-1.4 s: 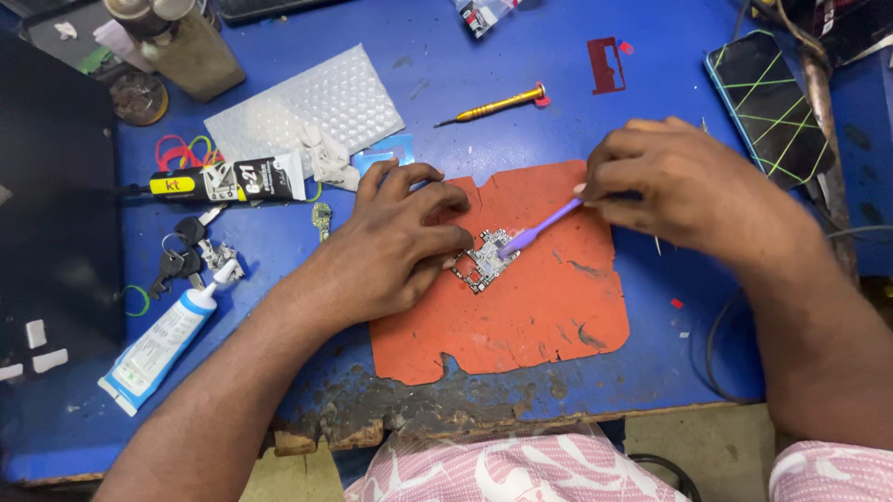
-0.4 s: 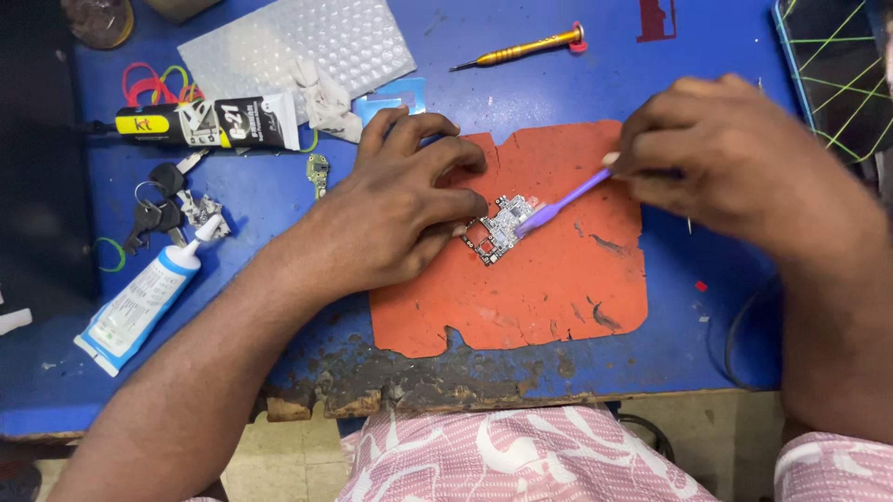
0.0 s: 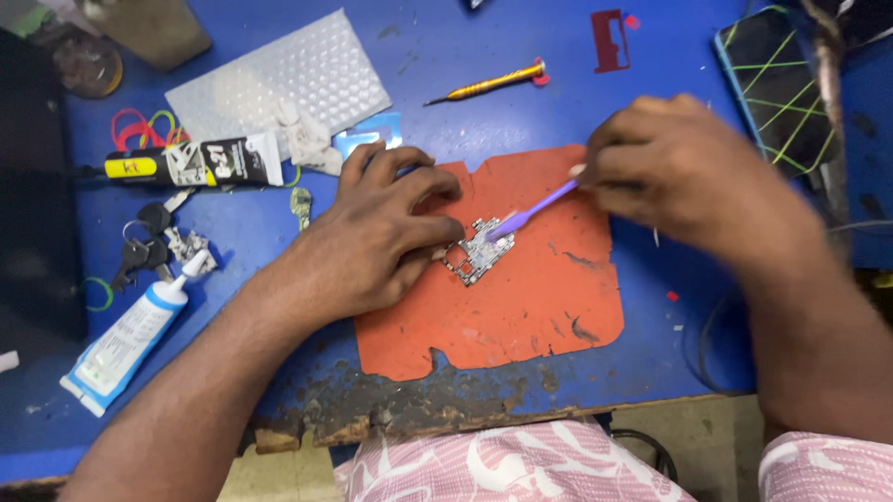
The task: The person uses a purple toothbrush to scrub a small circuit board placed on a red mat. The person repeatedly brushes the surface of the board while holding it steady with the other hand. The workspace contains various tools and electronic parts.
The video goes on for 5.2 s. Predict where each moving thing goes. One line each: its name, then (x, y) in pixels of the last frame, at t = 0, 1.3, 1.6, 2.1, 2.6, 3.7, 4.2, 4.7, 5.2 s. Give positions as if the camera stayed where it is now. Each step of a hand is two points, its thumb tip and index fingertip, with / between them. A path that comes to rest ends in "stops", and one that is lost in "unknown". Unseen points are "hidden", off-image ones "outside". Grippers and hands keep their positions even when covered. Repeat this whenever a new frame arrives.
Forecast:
purple toothbrush: (539, 206) (524, 214) (512, 225) (514, 226) (511, 231) (536, 209) (501, 249) (539, 213) (498, 249)
right hand: (583, 211)/(576, 195) (574, 211)/(567, 196) (572, 219)/(567, 200) (573, 225)/(567, 209) (574, 220)/(566, 204) (580, 212)/(574, 196) (572, 235)/(564, 218) (582, 217)/(574, 201) (567, 238)/(561, 221)

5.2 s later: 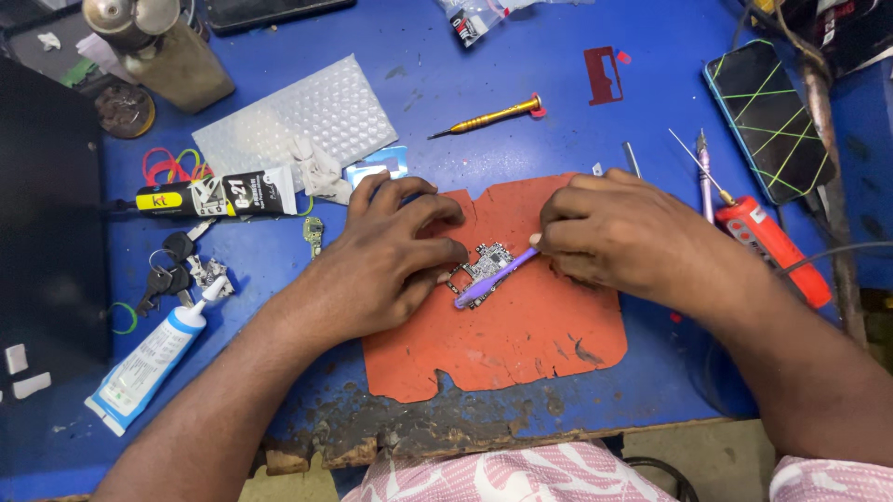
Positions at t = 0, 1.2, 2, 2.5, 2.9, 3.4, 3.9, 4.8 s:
purple toothbrush: (502, 273) (536, 241) (496, 269) (533, 234) (524, 243) (507, 272) (524, 252) (506, 272)
right hand: (569, 262)/(563, 246) (582, 242)/(573, 224) (566, 258)/(555, 243) (577, 234)/(565, 219) (571, 251)/(564, 232) (571, 255)/(563, 242) (575, 254)/(564, 238) (569, 259)/(560, 245)

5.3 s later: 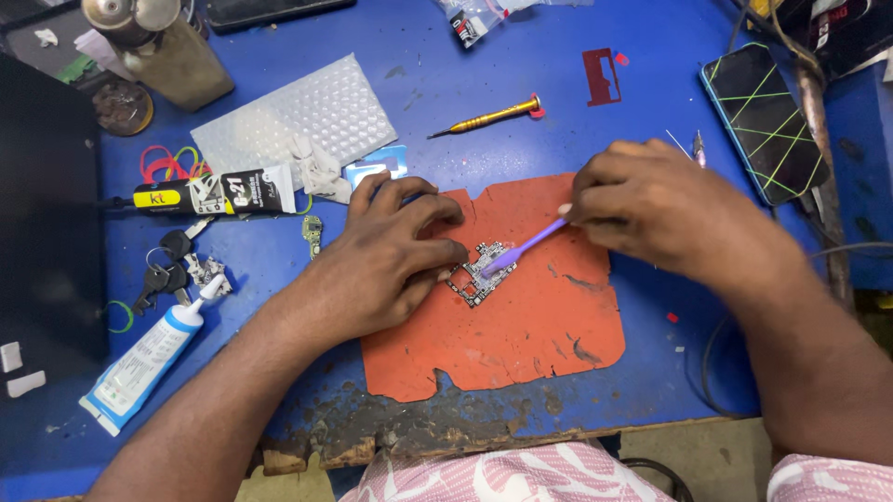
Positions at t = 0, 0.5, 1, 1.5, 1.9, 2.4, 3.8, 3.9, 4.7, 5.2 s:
purple toothbrush: (529, 244) (499, 262) (527, 231) (482, 267) (537, 173) (530, 177) (531, 217) (532, 221) (519, 266) (519, 272)
left hand: (434, 280)/(458, 264) (434, 277)/(459, 263) (433, 278)/(458, 265) (431, 279)/(457, 262) (453, 280)/(456, 255) (477, 317)/(458, 250) (466, 316)/(448, 255) (462, 314)/(459, 253) (459, 308)/(464, 276) (460, 306)/(466, 277)
right hand: (578, 246)/(566, 229) (564, 251)/(553, 237) (574, 236)/(560, 220) (551, 259)/(536, 241) (586, 172)/(583, 150) (578, 178)/(576, 160) (575, 204)/(571, 187) (577, 206)/(574, 188) (573, 231)/(562, 236) (578, 233)/(568, 236)

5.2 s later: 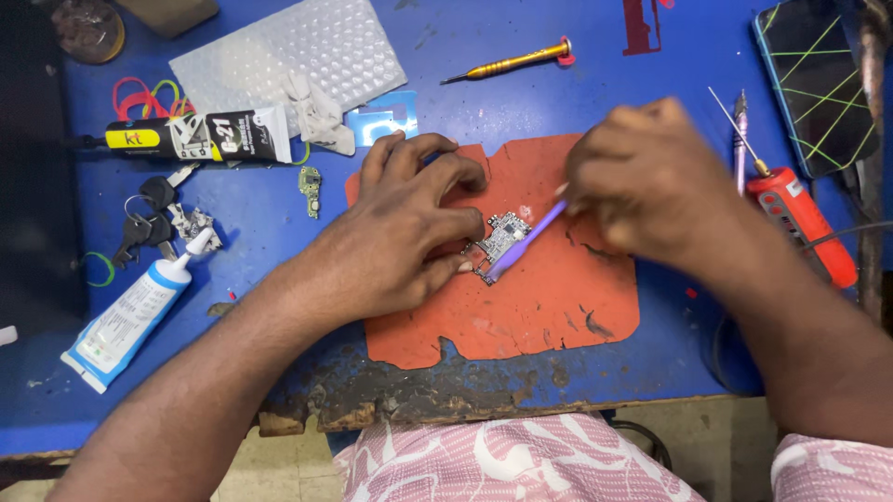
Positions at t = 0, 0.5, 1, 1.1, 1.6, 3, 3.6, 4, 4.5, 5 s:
purple toothbrush: (532, 236) (548, 214) (533, 210) (540, 199) (531, 210) (522, 220) (530, 215) (516, 231) (549, 202) (525, 233)
left hand: (467, 271)/(475, 240) (465, 268)/(475, 240) (466, 270)/(468, 241) (465, 270)/(467, 241) (459, 269)/(469, 240) (455, 265)/(479, 222) (459, 269)/(469, 239) stops
right hand: (599, 196)/(589, 199) (606, 184)/(590, 190) (602, 173)/(587, 184) (599, 174)/(586, 184) (594, 175)/(586, 181) (593, 179)/(583, 189) (593, 188)/(584, 195) (591, 189)/(574, 198) (602, 177)/(594, 183) (598, 197)/(585, 202)

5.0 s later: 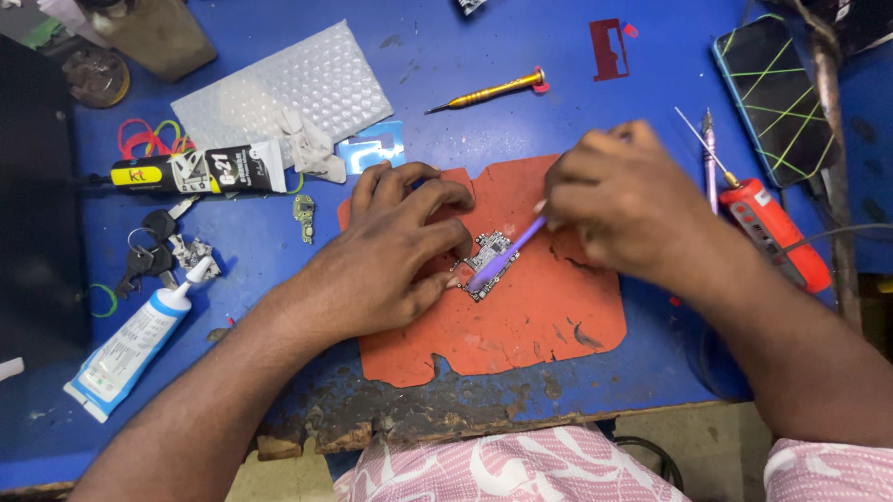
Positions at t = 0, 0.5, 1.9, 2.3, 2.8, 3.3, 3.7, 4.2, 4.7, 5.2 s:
purple toothbrush: (512, 250) (538, 229) (528, 219) (509, 236) (532, 214) (511, 241) (532, 223) (511, 249) (538, 222) (512, 251)
right hand: (579, 213)/(567, 218) (592, 207)/(574, 208) (580, 198)/(570, 201) (579, 195)/(565, 204) (581, 186)/(574, 195) (582, 204)/(565, 207) (586, 198)/(571, 199) (580, 207)/(566, 214) (588, 196)/(577, 201) (581, 216)/(566, 216)

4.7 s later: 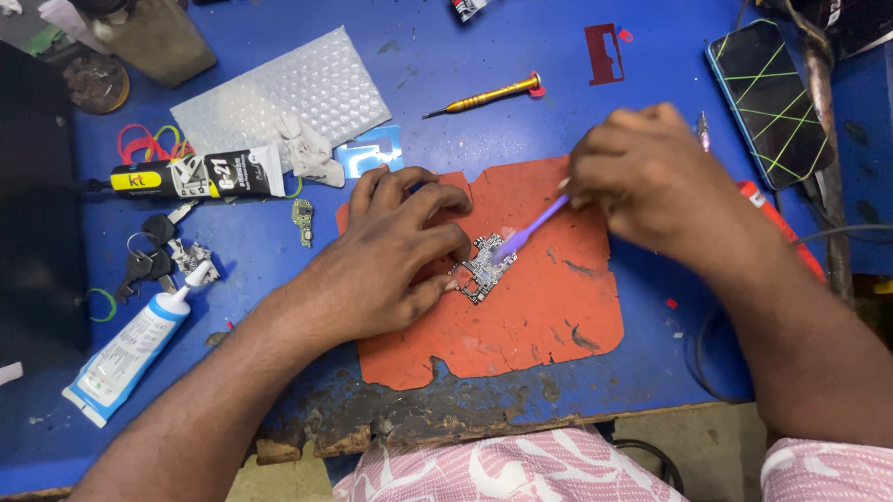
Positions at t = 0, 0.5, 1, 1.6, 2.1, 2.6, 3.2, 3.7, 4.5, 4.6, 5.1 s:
purple toothbrush: (536, 224) (510, 253) (528, 245) (503, 267) (525, 248) (523, 229) (523, 220) (503, 247) (515, 230) (499, 250) (521, 227)
right hand: (585, 198)/(574, 203) (579, 218)/(563, 218) (585, 215)/(573, 215) (568, 234)/(556, 232) (584, 214)/(566, 215) (575, 209)/(563, 213) (576, 206)/(561, 207) (567, 214)/(556, 214) (571, 201)/(559, 211) (571, 211)/(554, 220) (570, 202)/(565, 209)

